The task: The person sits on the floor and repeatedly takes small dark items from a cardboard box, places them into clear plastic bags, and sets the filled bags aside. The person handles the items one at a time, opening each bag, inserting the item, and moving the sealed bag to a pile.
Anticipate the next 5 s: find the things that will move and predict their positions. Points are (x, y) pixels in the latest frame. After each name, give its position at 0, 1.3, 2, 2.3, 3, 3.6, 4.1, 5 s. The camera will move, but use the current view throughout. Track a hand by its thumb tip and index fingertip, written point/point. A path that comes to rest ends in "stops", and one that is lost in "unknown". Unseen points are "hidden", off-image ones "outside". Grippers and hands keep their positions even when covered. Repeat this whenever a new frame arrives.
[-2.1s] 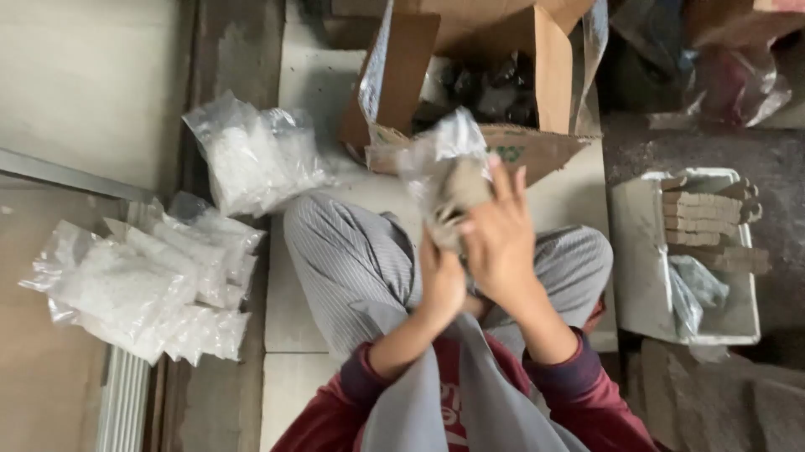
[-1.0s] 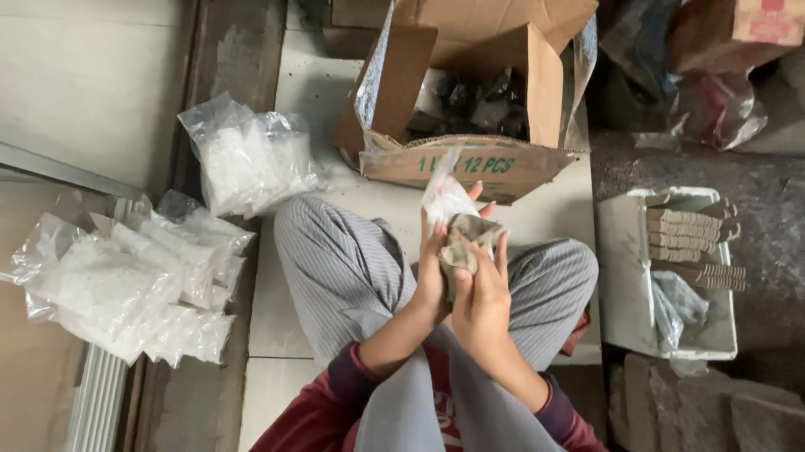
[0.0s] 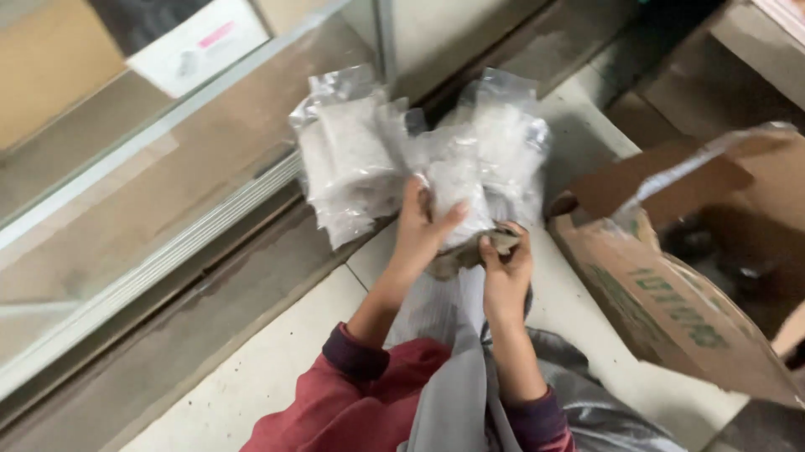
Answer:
clear bag of white granules: (455, 195) (280, 215) hidden hidden hidden hidden hidden hidden
olive-grey wiping cloth: (475, 251) (436, 271) outside (771, 391) (700, 374) (781, 409) hidden hidden
open cardboard box with green print: (692, 270) (692, 270) (692, 270) (655, 279) (627, 300) (654, 307) (686, 279) (691, 269)
left hand: (470, 204)/(431, 169) (304, 223)/(282, 217) (729, 259)/(755, 235) (700, 307)/(704, 310) (695, 306)/(705, 303) (695, 310)/(710, 305) stops
right hand: (487, 239)/(501, 225) (467, 276)/(459, 238) outside (755, 278)/(735, 275) (674, 304)/(663, 292) (800, 372)/(766, 334) (738, 342)/(677, 314) (645, 320)/(615, 300)

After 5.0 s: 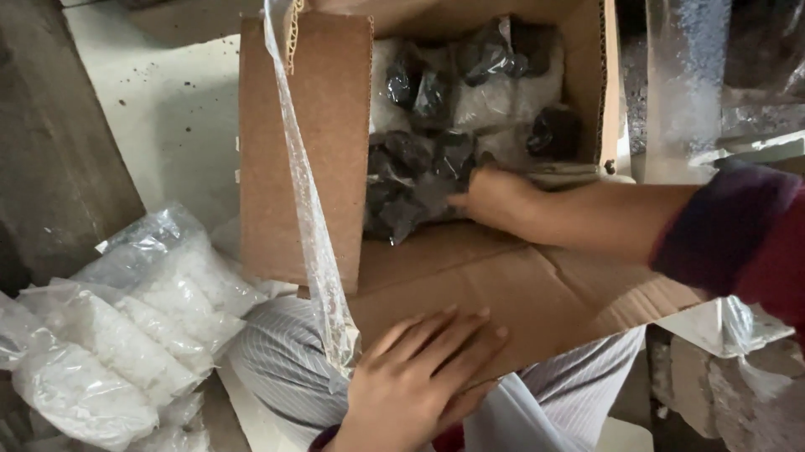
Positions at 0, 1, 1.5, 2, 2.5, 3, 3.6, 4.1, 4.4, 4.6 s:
open cardboard box with green print: (453, 182) (482, 278) stops
left hand: (491, 371)/(503, 330) outside outside outside outside outside outside outside outside outside
right hand: (487, 198)/(448, 203) outside unknown

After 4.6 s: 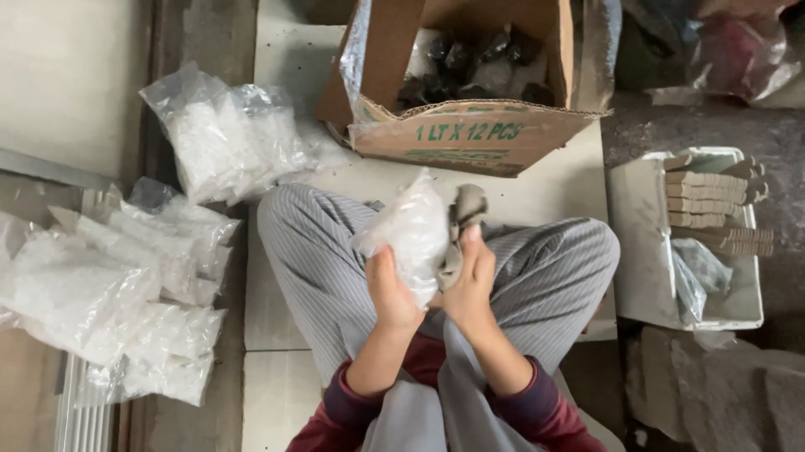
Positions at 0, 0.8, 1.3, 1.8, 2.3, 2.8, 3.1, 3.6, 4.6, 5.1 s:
clear bag of white granules: (410, 236) (432, 225) (441, 249) (427, 207) (440, 203) (447, 197) (449, 197) (454, 222) (448, 233) (450, 236)
olive-grey wiping cloth: (462, 232) (480, 242) (460, 197) (446, 241) (492, 202) (497, 239) (576, 219) (487, 157) (512, 215) (502, 217)
left hand: (388, 235)/(402, 218) (388, 212)/(427, 192) (440, 236)/(453, 232) (411, 209)/(435, 194) (443, 196)/(474, 165) (410, 179)/(432, 167) (415, 186)/(441, 187) (427, 219)/(446, 213) (455, 226)/(439, 225) (460, 232)/(447, 223)
right hand: (474, 228)/(442, 262) (489, 285)/(479, 218) (471, 193)/(452, 172) (444, 280)/(445, 223) (508, 190)/(471, 190) (483, 248)/(501, 245) (548, 229)/(540, 211) (492, 127)/(476, 124) (489, 217)/(480, 197) (466, 217)/(474, 204)

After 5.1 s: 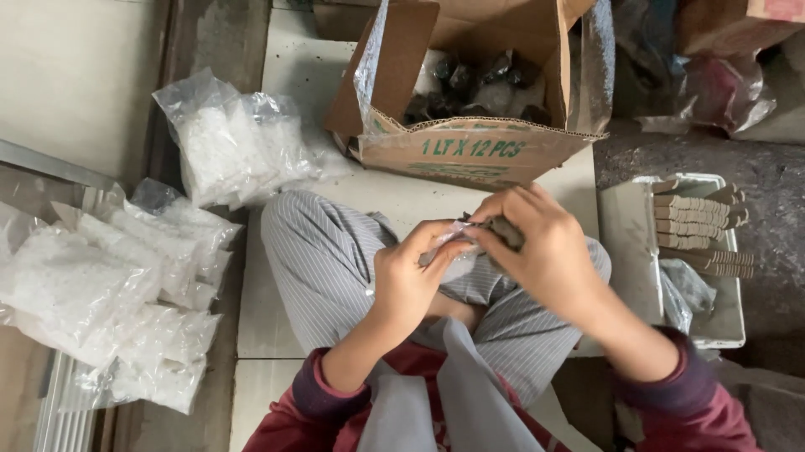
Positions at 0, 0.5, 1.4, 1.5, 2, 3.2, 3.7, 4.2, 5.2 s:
clear bag of white granules: (453, 249) (453, 316) (446, 309) (461, 282) (436, 207) (452, 206) (466, 210) (466, 246) (464, 299)
olive-grey wiping cloth: (506, 231) (530, 229) (534, 289) (529, 282) (511, 243) (481, 245) (564, 254) (553, 223) (567, 233)
left hand: (464, 244)/(453, 236) (477, 281)/(480, 264) (480, 247)/(478, 246) (453, 241)/(481, 252) (426, 238)/(423, 234) (436, 173)/(438, 165) (455, 203)/(457, 200) (472, 243)/(472, 230) (479, 294)/(474, 296)
right hand: (471, 230)/(479, 218) (494, 261)/(489, 285) (503, 271)/(500, 256) (499, 255)/(495, 242) (496, 226)/(503, 230) (457, 232)/(475, 214) (541, 241)/(545, 207) (502, 233)/(496, 236) (551, 284)/(518, 283)

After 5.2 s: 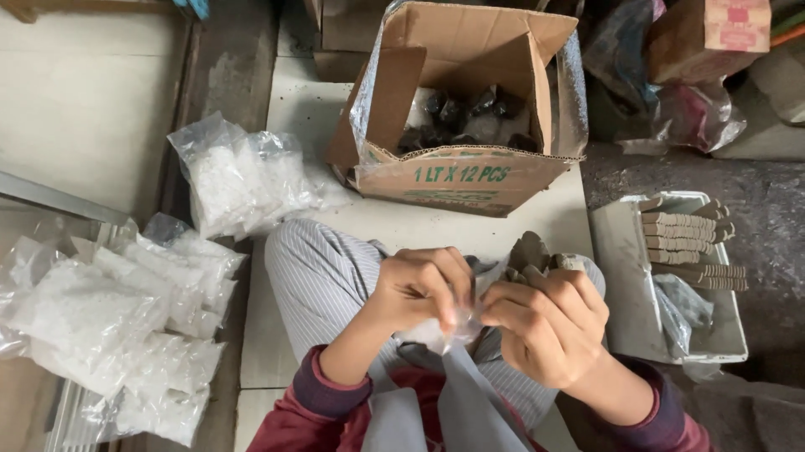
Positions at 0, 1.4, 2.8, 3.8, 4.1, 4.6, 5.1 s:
clear bag of white granules: (447, 323) (425, 309) (435, 305) (438, 295) (426, 297) (442, 241) (417, 234)
olive-grey wiping cloth: (531, 257) (470, 263) (482, 321) (492, 343) (549, 293) (455, 263) (452, 256)
left hand: (456, 317)/(453, 319) (446, 246)/(439, 260) (442, 259)/(434, 280) (453, 260)/(431, 280) (419, 266)/(418, 267) (409, 239)/(444, 224) (369, 221)/(406, 210)
right hand: (518, 304)/(491, 305) (438, 303)/(456, 284) (455, 285)/(449, 292) (474, 322)/(471, 330) (570, 268)/(561, 277) (436, 288)/(434, 262) (463, 251)/(451, 223)

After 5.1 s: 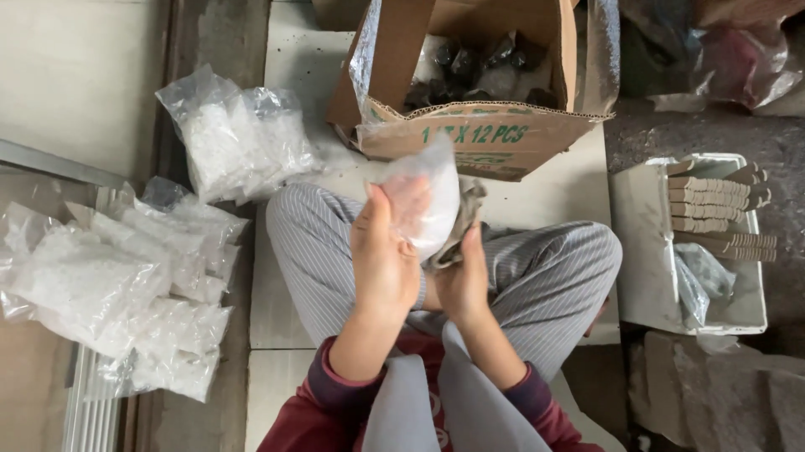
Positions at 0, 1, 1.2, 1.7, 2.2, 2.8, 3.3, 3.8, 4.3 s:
clear bag of white granules: (423, 201) (421, 201) (407, 195) (411, 212) (439, 225) (428, 208) (418, 254) (414, 194) (419, 254)
olive-grey wiping cloth: (460, 223) (561, 217) (487, 252) (490, 243) (502, 221) (425, 288) (438, 193) (426, 267) (436, 170)
left hand: (369, 187)/(410, 175) (442, 231)/(354, 187) (452, 218)/(343, 199) (445, 234)/(351, 219) (409, 243)/(378, 189) (390, 213)/(408, 183) (405, 238)/(412, 210) (362, 243)/(403, 200) (389, 252)/(434, 192)
right hand: (472, 219)/(460, 188) (561, 229)/(546, 212) (499, 248)/(510, 242) (496, 233)/(480, 256) (527, 233)/(514, 201) (423, 320)/(405, 284) (467, 191)/(448, 152) (434, 288)/(422, 281) (460, 181)/(456, 139)

